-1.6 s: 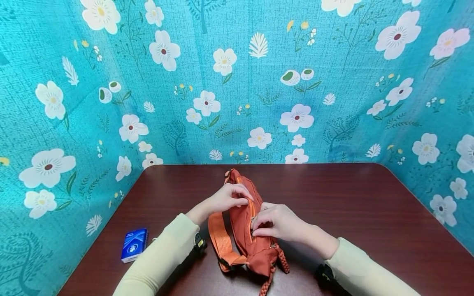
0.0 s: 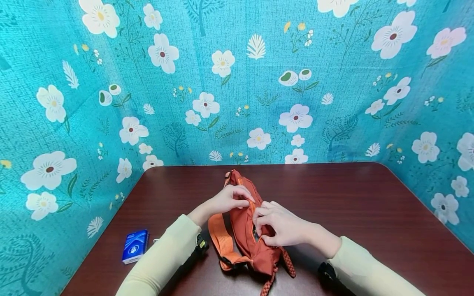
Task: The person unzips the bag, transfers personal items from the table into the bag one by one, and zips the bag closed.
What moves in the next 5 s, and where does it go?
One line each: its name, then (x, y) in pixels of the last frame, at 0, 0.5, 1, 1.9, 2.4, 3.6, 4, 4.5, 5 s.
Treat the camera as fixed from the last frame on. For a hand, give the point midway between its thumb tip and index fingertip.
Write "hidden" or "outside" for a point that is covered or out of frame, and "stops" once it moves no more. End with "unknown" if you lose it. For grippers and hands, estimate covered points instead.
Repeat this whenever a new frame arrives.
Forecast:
left hand: (255, 203) (255, 201) (255, 202) (254, 202) (255, 202) (254, 202) (254, 202) (253, 201) (245, 213)
right hand: (265, 238) (264, 231) (265, 218) (262, 219) (261, 245) (280, 240) (277, 249) (274, 247) (272, 239)

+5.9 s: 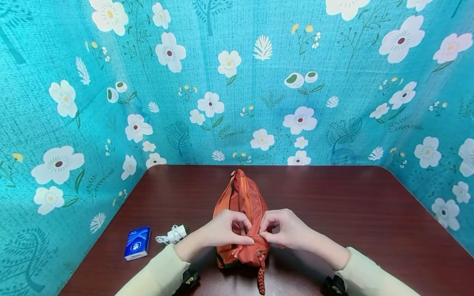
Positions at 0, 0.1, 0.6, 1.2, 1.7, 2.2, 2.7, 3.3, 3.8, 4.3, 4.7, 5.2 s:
left hand: (256, 238) (256, 239) (254, 240) (252, 244) (254, 250) (254, 250) (257, 239) (256, 208) (256, 210) (253, 209) stops
right hand: (265, 236) (264, 236) (268, 225) (269, 199) (270, 183) (269, 182) (270, 182) (269, 183) (267, 183) (272, 188) (268, 204) (272, 209)

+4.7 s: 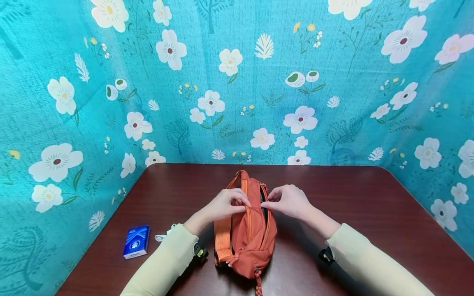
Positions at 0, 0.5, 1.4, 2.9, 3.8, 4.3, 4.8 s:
orange waist bag: (250, 224) (251, 224) (263, 222) (268, 219) (262, 225) stops
white charger with coiled cable: (166, 233) (166, 233) (166, 233) (166, 233) (166, 233) (166, 233) (177, 235)
left hand: (253, 208) (251, 209) (240, 207) (241, 212) (217, 209) (187, 224) (187, 233)
right hand: (268, 203) (273, 208) (293, 188) (296, 188) (283, 195) stops

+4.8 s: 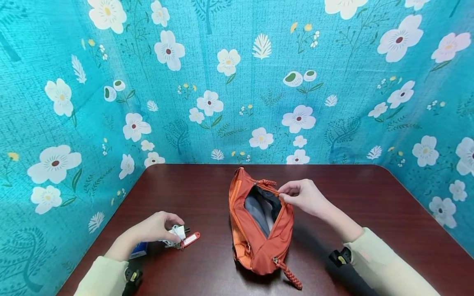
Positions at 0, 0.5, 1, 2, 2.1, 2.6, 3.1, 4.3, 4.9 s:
white charger with coiled cable: (176, 234) (177, 234) (186, 222) (225, 201) (229, 200) (251, 203) (261, 212) (270, 210) (270, 210)
left hand: (186, 233) (188, 235) (194, 224) (235, 205) (238, 204) (261, 206) (271, 215) (239, 203) (208, 217)

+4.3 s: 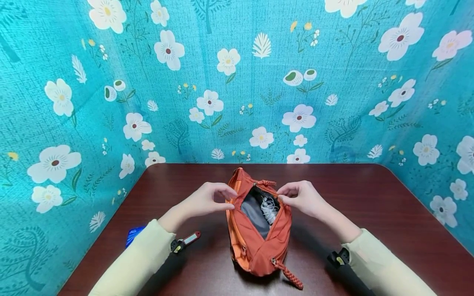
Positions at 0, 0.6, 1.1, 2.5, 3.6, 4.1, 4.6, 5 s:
key with red tag: (189, 240) (189, 240) (189, 240) (189, 236) (190, 233) (190, 234) (197, 221) (209, 210)
left hand: (239, 203) (208, 217) (195, 235) (194, 239) (193, 236) (195, 236) (201, 225) (214, 212)

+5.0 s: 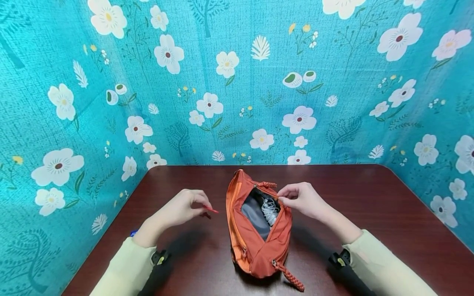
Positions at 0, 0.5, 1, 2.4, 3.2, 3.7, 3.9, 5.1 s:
key with red tag: (208, 211) (232, 197) (254, 196) (265, 217) stops
left hand: (214, 214) (236, 198) (257, 197) (264, 216) (217, 217) (180, 220) (170, 224) (144, 241)

